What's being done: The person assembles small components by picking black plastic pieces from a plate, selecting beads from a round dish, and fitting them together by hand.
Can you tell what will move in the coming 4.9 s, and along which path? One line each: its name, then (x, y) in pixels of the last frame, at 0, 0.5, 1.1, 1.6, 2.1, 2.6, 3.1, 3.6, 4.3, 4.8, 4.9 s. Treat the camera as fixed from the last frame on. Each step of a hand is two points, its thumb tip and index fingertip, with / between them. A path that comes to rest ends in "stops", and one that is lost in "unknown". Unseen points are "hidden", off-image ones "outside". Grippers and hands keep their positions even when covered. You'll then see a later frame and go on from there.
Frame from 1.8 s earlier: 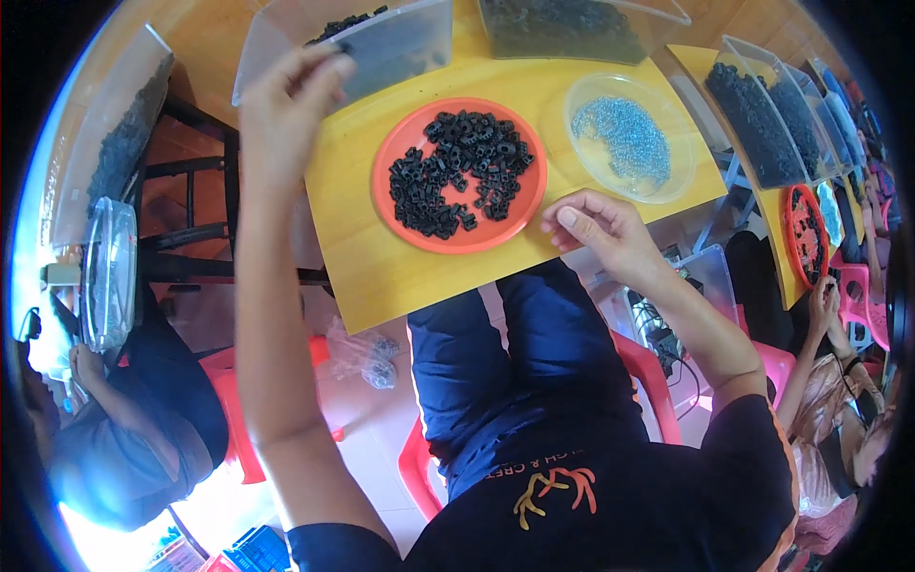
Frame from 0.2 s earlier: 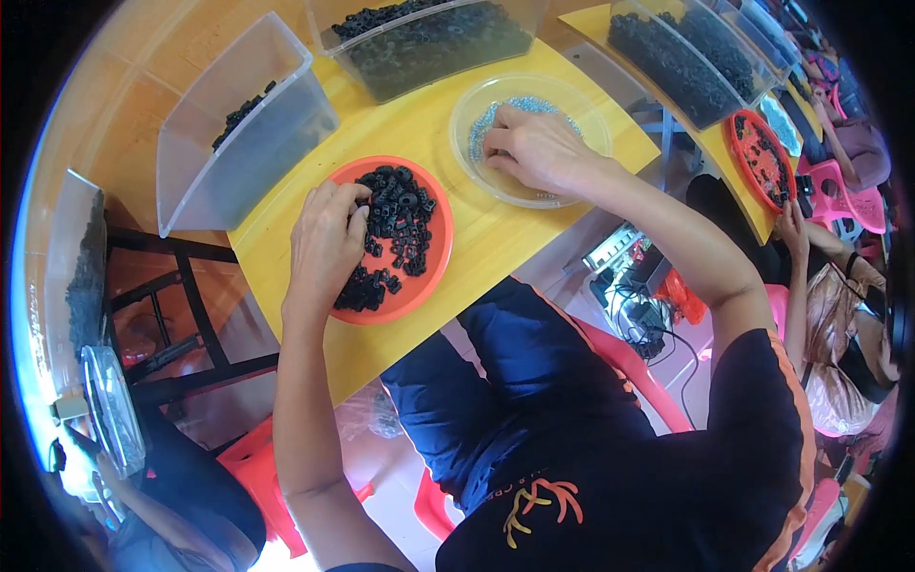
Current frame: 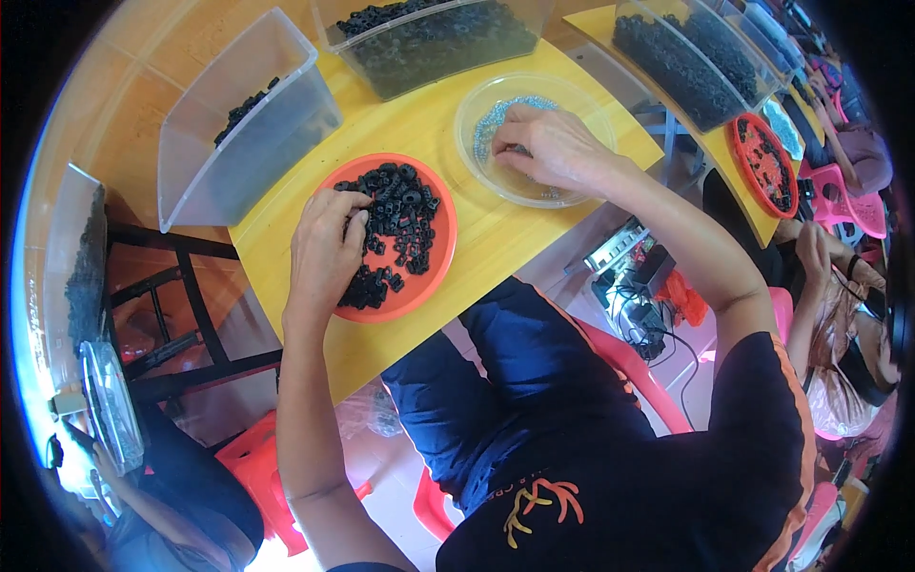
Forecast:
black oval plastic housing: hidden hidden hidden hidden hidden hidden hidden hidden (424, 266) (434, 327) (430, 330)
small silver spring: hidden hidden hidden hidden hidden hidden hidden (510, 158) (416, 261) hidden hidden
left hand: (361, 215)/(361, 204) (356, 230)/(357, 220) (355, 235)/(356, 225) (356, 238)/(357, 228) (355, 244)/(356, 234) (359, 242)/(359, 232) (357, 204)/(356, 196) (386, 197)/(380, 179) (411, 275)/(411, 253) (421, 335)/(420, 311) (421, 343)/(418, 320)
right hand: (507, 159)/(506, 150) (502, 156)/(502, 145) (507, 157)/(504, 148) (505, 172)/(506, 164) (505, 144)/(491, 132) (526, 182)/(527, 175) (539, 193)/(536, 185) (517, 165)/(516, 157) (429, 262)/(423, 255) (450, 355)/(424, 324) (448, 346)/(425, 319)

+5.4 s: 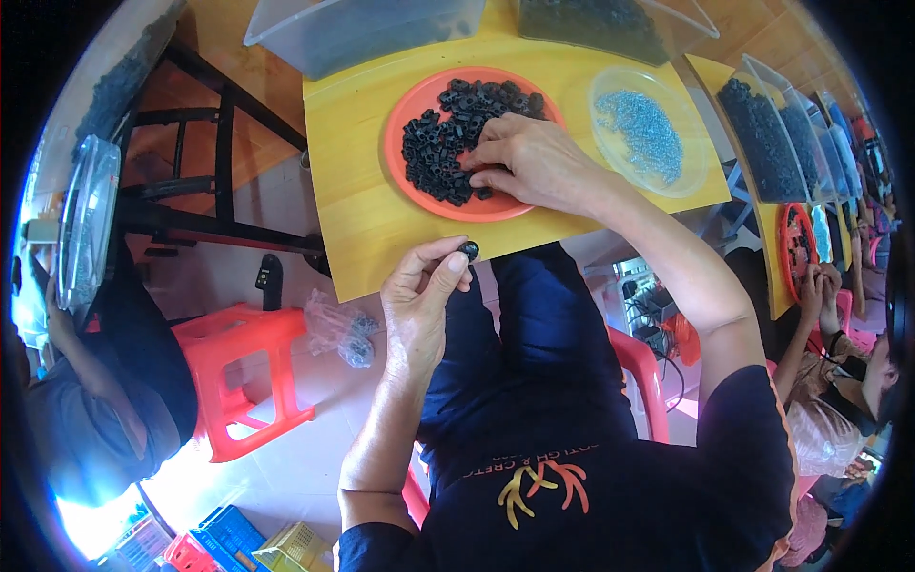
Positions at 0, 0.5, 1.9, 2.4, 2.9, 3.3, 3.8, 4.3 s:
black oval plastic housing: (467, 250) (469, 249) (493, 220) (508, 236) (530, 259) (513, 254) (516, 242) (522, 212)
left hand: (459, 259)/(460, 240) (459, 259)/(461, 239) (480, 233)/(479, 205) (499, 244)/(499, 223) (526, 266)/(524, 249) (512, 259)/(512, 246) (523, 269)/(522, 212) (518, 228)/(523, 191)
right hand: (481, 176)/(478, 165) (488, 167)/(494, 155) (531, 213)/(512, 199) (533, 229)/(522, 221) (548, 257)/(560, 268) (529, 257)/(544, 269) (542, 230)/(486, 238) (564, 209)/(506, 213)

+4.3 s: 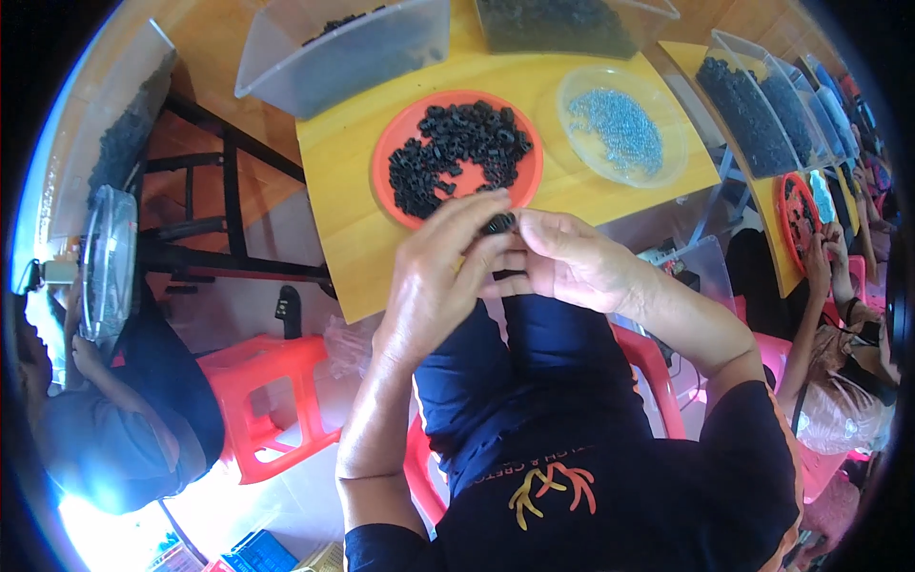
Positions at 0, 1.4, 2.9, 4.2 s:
left hand: (497, 239)/(498, 204) (469, 214)/(470, 194) (483, 178)/(478, 164) (471, 184)/(465, 175)
right hand: (534, 215)/(483, 226) (587, 143)/(586, 135) (606, 123)/(603, 117) (577, 134)/(572, 122)

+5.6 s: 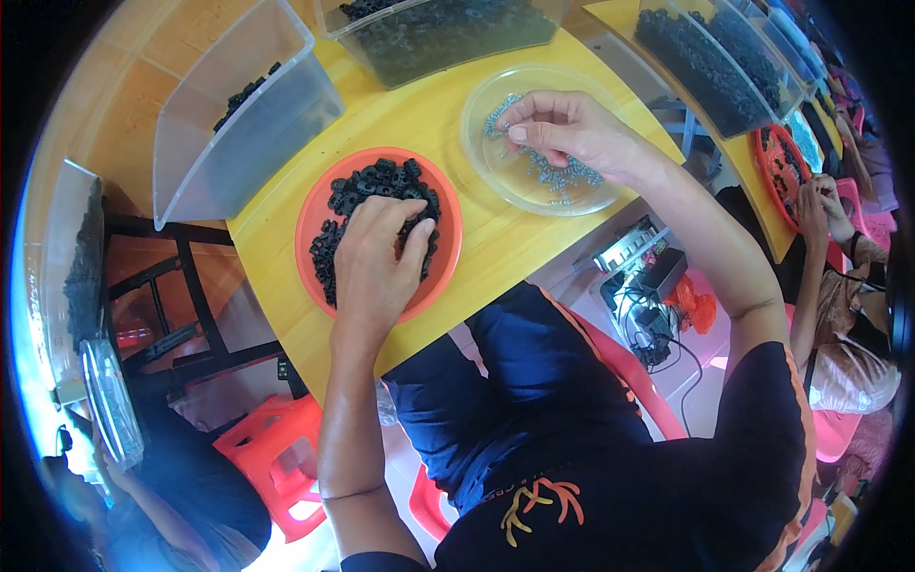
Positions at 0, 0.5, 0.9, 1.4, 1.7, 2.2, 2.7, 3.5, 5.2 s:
black oval plastic housing: hidden hidden hidden (448, 198) (462, 231) (414, 271) (421, 312) (401, 338) (346, 304)
small silver spring: hidden (511, 135) (515, 127) (509, 145) (471, 216) (444, 281) (428, 309) hidden hidden
left hand: (421, 225)/(418, 210) (413, 208)/(409, 191) (412, 213)/(409, 198) (448, 213)/(445, 187) (463, 245)/(453, 215) (406, 280)/(409, 255) (398, 321)/(401, 301) (395, 351)/(392, 332) (342, 318)/(336, 297)
right hand: (515, 135)/(506, 132) (520, 131)/(508, 126) (525, 130)/(515, 129) (521, 147)/(512, 145) (483, 215)/(475, 204) (458, 277)/(451, 259) (443, 318)/(427, 301) (422, 234)/(413, 226) (372, 258)/(358, 250)

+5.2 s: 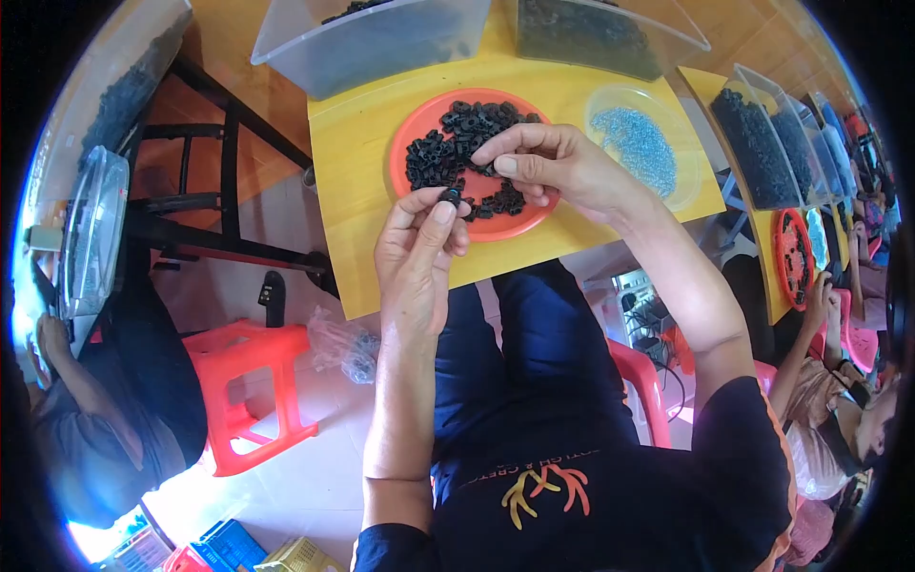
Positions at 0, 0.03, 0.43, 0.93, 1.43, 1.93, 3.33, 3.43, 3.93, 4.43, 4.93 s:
black oval plastic housing: (450, 197) (453, 199) (479, 212) (491, 224) (509, 246) (521, 253) hidden hidden hidden hidden hidden
small black plastic insert: (486, 169) (487, 171) (489, 202) (499, 215) hidden hidden hidden hidden hidden hidden hidden
left hand: (442, 208)/(441, 189) (443, 209)/(443, 189) (468, 218)/(471, 199) (482, 230)/(481, 211) (505, 252)/(503, 233) (517, 263)/(517, 241) (418, 22)/outside (459, 87)/(463, 53) (471, 214)/(473, 187) (477, 161)/(479, 142) (531, 135)/(517, 118)
right hand: (498, 165)/(478, 157) (499, 167)/(478, 160) (501, 198)/(487, 193) (515, 204)/(504, 202) (535, 259)/(548, 249) (541, 263)/(530, 259) (617, 259)/(607, 251) (642, 199)/(639, 195) (619, 164)/(621, 158) (610, 160)/(615, 150) (621, 150)/(619, 148)

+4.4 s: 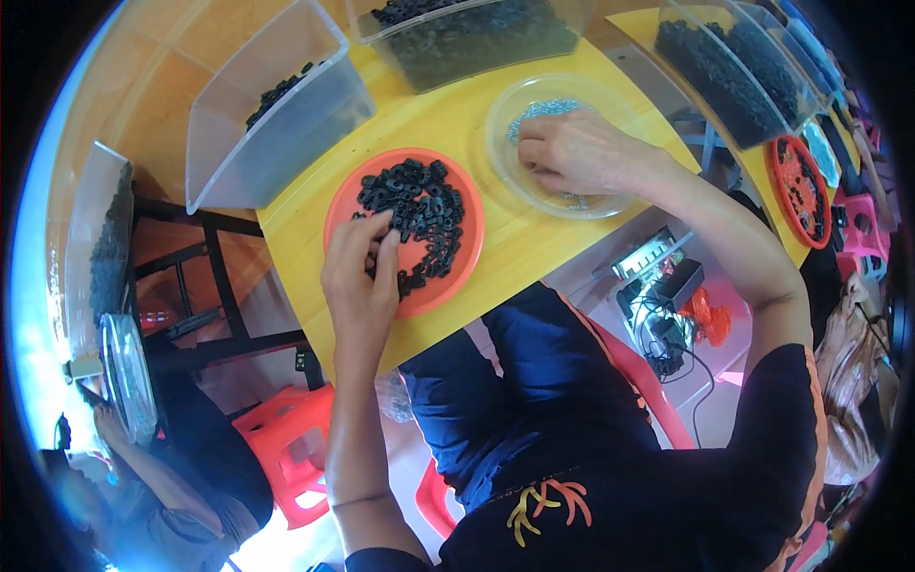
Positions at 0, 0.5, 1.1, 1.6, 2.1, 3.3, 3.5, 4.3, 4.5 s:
black oval plastic housing: hidden hidden (469, 217) (458, 258) (461, 300) (397, 319) (396, 294) (424, 286) (428, 292)
small silver spring: hidden (532, 161) (491, 211) (465, 250) hidden hidden hidden hidden hidden
small black plastic insert: hidden hidden hidden hidden hidden hidden (394, 273) (419, 281) (427, 284)
left hand: (393, 238)/(388, 219) (447, 181)/(429, 168) (475, 240)/(467, 202) (458, 278)/(454, 241) (460, 310)/(463, 283) (397, 331)/(400, 312) (395, 306)/(396, 286) (423, 295)/(420, 280) (431, 299)/(425, 285)
right hand: (541, 171)/(544, 158) (541, 162)/(542, 158) (503, 205)/(495, 201) (476, 248)/(476, 242) (462, 307)/(480, 292) (395, 253)/(406, 241) (397, 261)/(403, 272) (424, 281)/(418, 277) (430, 286)/(431, 283)

